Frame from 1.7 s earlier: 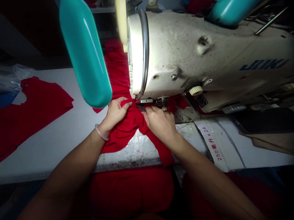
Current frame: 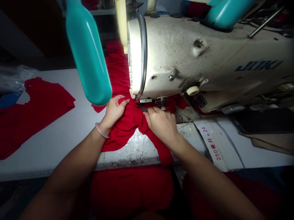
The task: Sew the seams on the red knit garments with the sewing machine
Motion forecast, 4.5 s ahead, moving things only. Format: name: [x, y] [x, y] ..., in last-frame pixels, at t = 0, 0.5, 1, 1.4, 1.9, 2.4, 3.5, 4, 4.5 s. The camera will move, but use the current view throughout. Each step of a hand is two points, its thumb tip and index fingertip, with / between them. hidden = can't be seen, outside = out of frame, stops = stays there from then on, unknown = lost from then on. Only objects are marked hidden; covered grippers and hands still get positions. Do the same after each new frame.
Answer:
green thread snips: [146, 111] [148, 114] [154, 119] [148, 113] [144, 110] [143, 109] hidden hidden hidden
left hand: [130, 99]/[129, 101] [130, 107]/[131, 106] [130, 99]/[130, 102] [133, 112]/[134, 114] [131, 104]/[130, 106] [131, 106]/[130, 109] [131, 102]/[130, 104] stops
right hand: [147, 113]/[150, 115] [147, 115]/[151, 115] [149, 120]/[150, 116] [148, 116]/[150, 117] [145, 113]/[147, 112] [146, 111]/[146, 113] [149, 112]/[147, 113] [144, 111]/[146, 113] [145, 111]/[145, 113]

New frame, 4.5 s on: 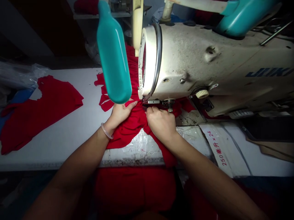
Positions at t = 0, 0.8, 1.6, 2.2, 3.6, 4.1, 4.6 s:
red knit garment: [137, 122] [145, 122] [146, 122] [141, 119] [143, 133] stops
green thread snips: hidden [193, 124] [226, 137] stops
left hand: [138, 101]/[136, 104] [146, 114]/[141, 113] [141, 123]/[141, 124] [140, 112]/[139, 111] [143, 119]/[142, 117] [145, 112]/[140, 109] [142, 114]/[143, 116]
right hand: [151, 112]/[151, 114] [190, 125]/[193, 121] [152, 126]/[150, 122] [145, 116]/[147, 118] [155, 140]/[148, 134] [152, 123]/[152, 128] [151, 114]/[141, 110]

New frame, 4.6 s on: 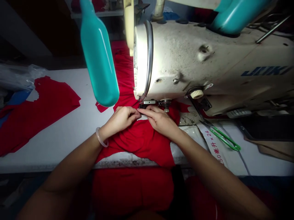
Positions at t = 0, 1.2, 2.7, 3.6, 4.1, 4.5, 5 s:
red knit garment: [140, 133] [139, 132] [147, 122] [147, 121] [147, 121] [147, 121] [144, 118]
left hand: [139, 114]/[140, 116] [137, 126]/[140, 125] [142, 122]/[143, 112] [141, 123]/[142, 114] [141, 122]/[142, 114] [141, 122]/[143, 113] [140, 119]/[140, 112]
right hand: [148, 115]/[138, 110] [150, 129]/[146, 123] [168, 122]/[161, 114] unknown

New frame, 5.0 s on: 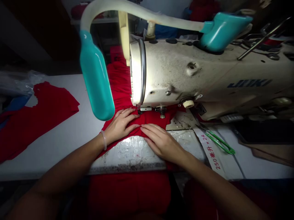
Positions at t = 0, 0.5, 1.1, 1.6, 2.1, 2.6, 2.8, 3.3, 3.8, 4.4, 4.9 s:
left hand: [138, 124]/[139, 117] [139, 130]/[140, 127] [141, 133]/[138, 128] [141, 133]/[140, 122] [141, 132]/[138, 126] stops
right hand: [148, 138]/[142, 130] [145, 134]/[142, 132] [141, 118]/[140, 119] [142, 116]/[141, 118] [145, 121]/[138, 119] stops

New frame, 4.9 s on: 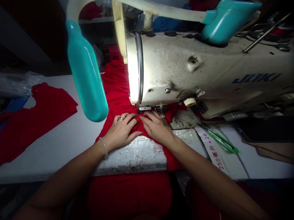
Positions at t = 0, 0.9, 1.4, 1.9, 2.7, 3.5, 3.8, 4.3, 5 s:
red knit garment: [140, 125] [140, 125] [145, 123] [144, 123] [145, 123] [143, 123] [132, 124] [117, 126] [118, 125]
left hand: [142, 132]/[137, 124] [142, 132]/[138, 123] [141, 129]/[138, 121] [141, 128]/[138, 120] [141, 132]/[138, 124] [141, 129]/[138, 117] unknown

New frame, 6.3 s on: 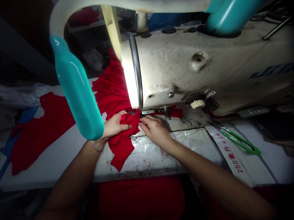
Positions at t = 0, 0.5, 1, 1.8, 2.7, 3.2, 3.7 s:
green thread snips: [238, 141] [238, 141] [222, 132] [149, 125] [146, 138] [144, 146] [142, 146]
left hand: [135, 126]/[130, 119] [137, 124]/[140, 120] [128, 114]/[123, 118] [127, 114]/[125, 118] [148, 151]/[144, 151] [111, 122]/[108, 128] [117, 125]/[119, 122]
right hand: [141, 123]/[139, 124] [144, 126]/[144, 130] [225, 139]/[214, 125] [144, 126]/[152, 125] [154, 132]/[148, 128] [153, 141]/[141, 138] [149, 140]/[139, 137]

